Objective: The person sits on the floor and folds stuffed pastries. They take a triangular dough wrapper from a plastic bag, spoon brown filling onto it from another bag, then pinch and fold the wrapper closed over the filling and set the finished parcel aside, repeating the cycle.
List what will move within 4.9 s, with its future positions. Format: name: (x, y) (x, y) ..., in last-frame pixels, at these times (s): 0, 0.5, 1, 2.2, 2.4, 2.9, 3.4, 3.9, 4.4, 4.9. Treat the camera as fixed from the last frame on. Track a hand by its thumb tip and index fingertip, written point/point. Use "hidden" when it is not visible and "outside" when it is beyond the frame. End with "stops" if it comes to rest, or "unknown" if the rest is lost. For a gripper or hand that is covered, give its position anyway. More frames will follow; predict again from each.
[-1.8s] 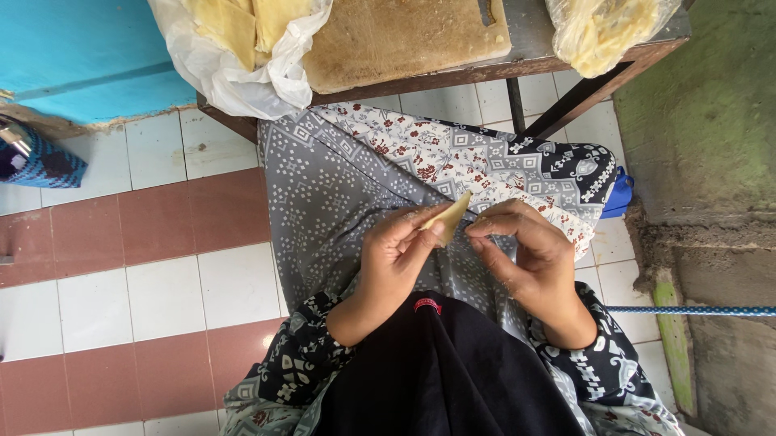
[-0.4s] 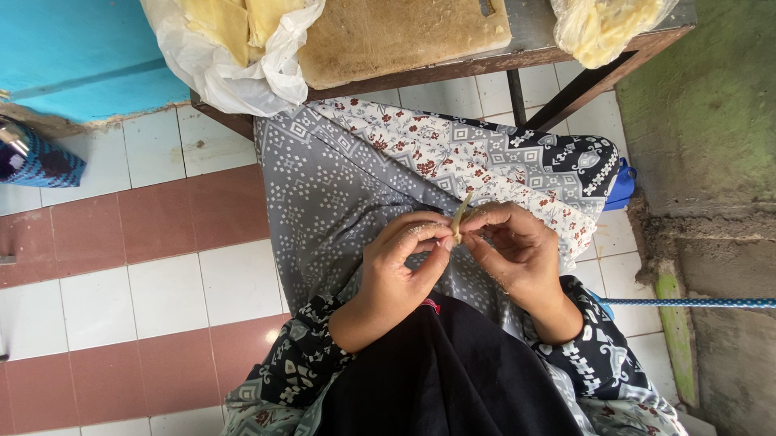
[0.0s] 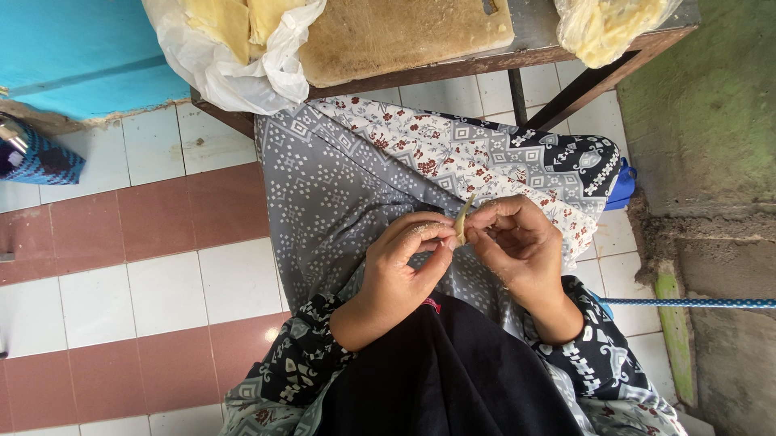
triangular dough wrapper: (461, 222) (459, 221) (458, 222) (417, 196) (408, 177) (383, 124) (411, 159) (399, 204) (408, 223) (399, 204)
triangular dough wrapper: hidden hidden hidden (453, 198) (463, 178) outside outside hidden hidden hidden
left hand: (452, 241)/(451, 228) (455, 242)/(448, 226) (444, 235)/(447, 227) (404, 197)/(396, 168) (381, 175)/(384, 160) (357, 134)/(369, 106) (377, 170)/(375, 133) (381, 193)/(382, 180) (394, 206)/(396, 197) (389, 194)/(381, 185)
right hand: (474, 236)/(482, 215) (473, 235)/(484, 215) (468, 237)/(483, 216) (472, 196)/(465, 188) (495, 168)/(482, 161) outside (419, 148)/(414, 141) (421, 202)/(415, 192) (421, 213)/(411, 199) (415, 231)/(412, 191)

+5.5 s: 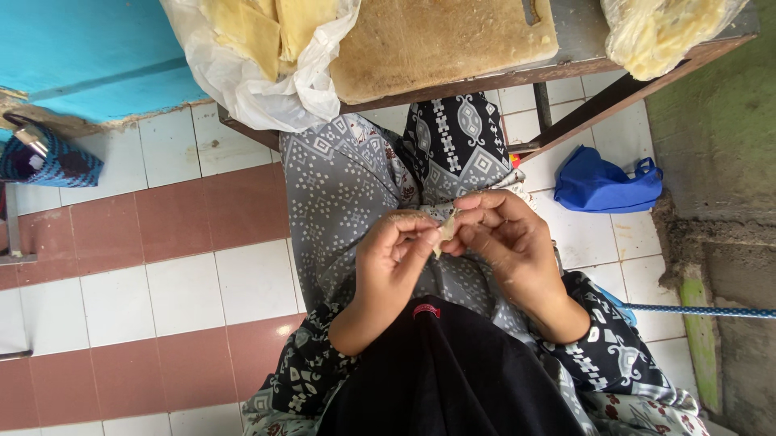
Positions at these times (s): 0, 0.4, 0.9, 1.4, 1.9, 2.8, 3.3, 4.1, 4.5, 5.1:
triangular dough wrapper: (445, 231) (444, 254) (449, 262) (456, 234) (450, 218) (455, 223) (469, 229) (434, 222) (433, 219) (443, 234)
left hand: (435, 235)/(432, 227) (436, 242)/(433, 235) (442, 251)/(439, 237) (435, 251)/(432, 221) (451, 253)/(456, 229) (451, 247)/(445, 237) (457, 250)/(458, 229) (437, 236)/(434, 232) (422, 234)/(428, 218) (435, 236)/(416, 227)
right hand: (468, 231)/(462, 201) (459, 247)/(453, 235) (472, 240)/(461, 240) (490, 216)/(490, 207) (465, 247)/(467, 228) (466, 254)/(463, 239) (491, 224)/(485, 222) (459, 252)/(452, 239) (471, 239)/(459, 239) (469, 247)/(466, 241)

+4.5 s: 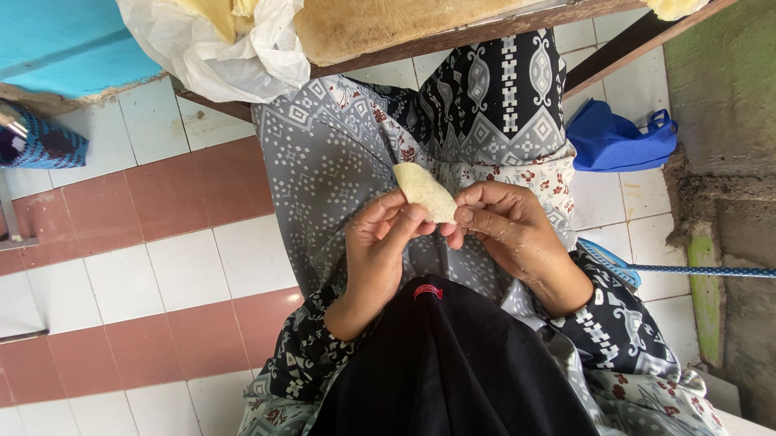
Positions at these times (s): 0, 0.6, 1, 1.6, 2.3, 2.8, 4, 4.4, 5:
triangular dough wrapper: (424, 194) (437, 209) (442, 238) (455, 241) (454, 237) (450, 240) (462, 187) (484, 223) (500, 153)
left hand: (413, 211)/(420, 192) (426, 214)/(405, 205) (439, 225)/(443, 211) (446, 230)/(442, 217) (442, 224)/(441, 217) (443, 223)/(440, 211) (468, 218)/(471, 197) (478, 218)/(469, 180) (491, 157)/(485, 140)
right hand: (467, 214)/(454, 214) (464, 222)/(462, 216) (463, 227)/(455, 217) (464, 227)/(459, 224) (465, 222)/(456, 220) (474, 221)/(465, 222) (488, 203)/(483, 190) (512, 206)/(496, 200) (508, 161)/(508, 148)

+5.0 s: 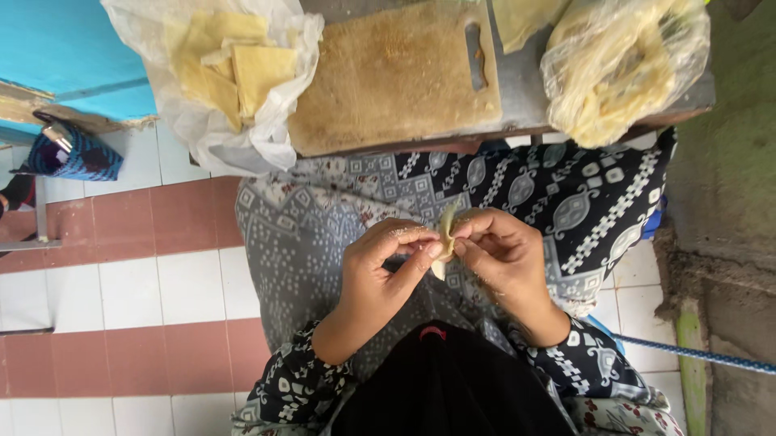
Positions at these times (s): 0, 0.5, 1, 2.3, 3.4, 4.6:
triangular dough wrapper: (445, 240) (387, 104) (378, 117) (397, 108) (393, 122) (370, 108)
left hand: (435, 244)/(430, 230) (394, 140)/(397, 132) (371, 148)/(376, 141) (375, 101)/(374, 81) (382, 112)/(385, 103) (351, 100)/(343, 92)
right hand: (455, 245)/(455, 234) (414, 133)/(410, 120) (387, 141)/(389, 125) (414, 89)/(419, 61) (410, 108)/(409, 100) (401, 108)/(403, 63)

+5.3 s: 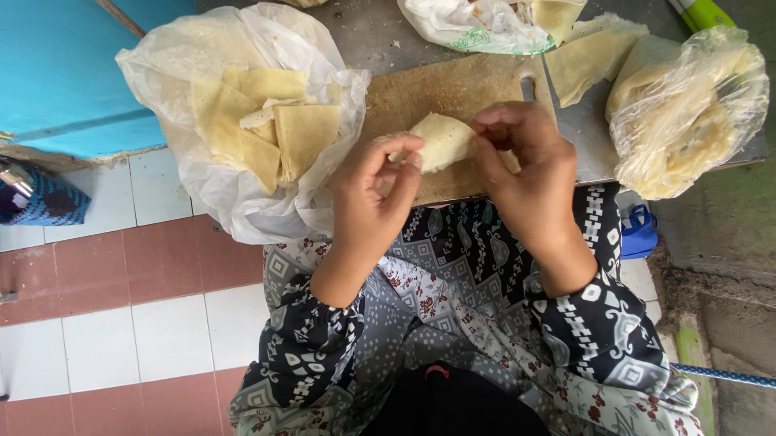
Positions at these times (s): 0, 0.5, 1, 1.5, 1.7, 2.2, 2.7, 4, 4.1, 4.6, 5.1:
triangular dough wrapper: (441, 140) (439, 159) stops
left hand: (416, 159)/(411, 138) (424, 162)/(417, 131) (403, 156)/(402, 132) (400, 152)/(400, 129) (401, 154)/(401, 131) (406, 159)/(399, 131) (406, 164)/(403, 136) (408, 166)/(402, 162) stops
right hand: (475, 143)/(483, 122) (529, 20)/(515, 1) (655, 202)/(654, 164) (630, 204)/(643, 168) (618, 197)/(638, 176) (544, 196)/(512, 161) (486, 164)/(442, 119) outside outside outside outside

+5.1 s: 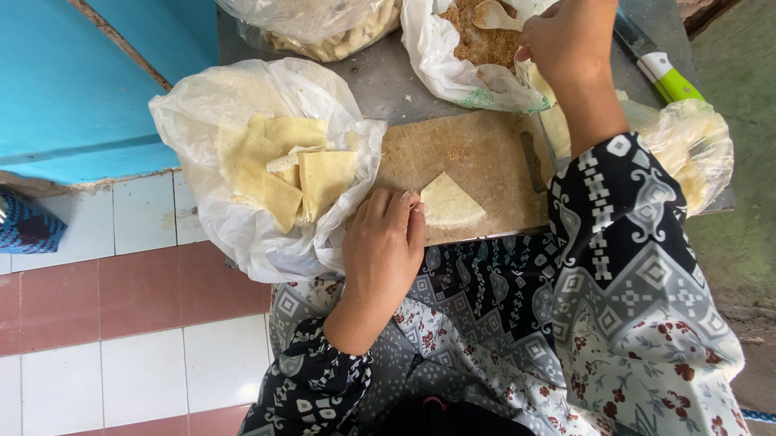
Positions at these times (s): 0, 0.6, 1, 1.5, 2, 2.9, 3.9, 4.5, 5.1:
white plastic spoon: (506, 21) (522, 41) (491, 203) (483, 215) (483, 215) (502, 65) stops
left hand: (419, 207)/(413, 202) (420, 206)/(410, 207) (418, 206)/(412, 205) (423, 204)/(421, 198) (426, 207)/(424, 197) (436, 210)/(431, 198) (436, 213)/(432, 184) (435, 224)/(434, 212) (434, 205)/(431, 194)
right hand: (524, 16)/(524, 25) (562, 50)/(573, 42) (550, 211)/(573, 190) (530, 237)/(555, 227) (531, 241)/(551, 235) (516, 143)/(558, 62) (462, 206)/(484, 117) (461, 205)/(508, 131) (454, 204)/(480, 124)

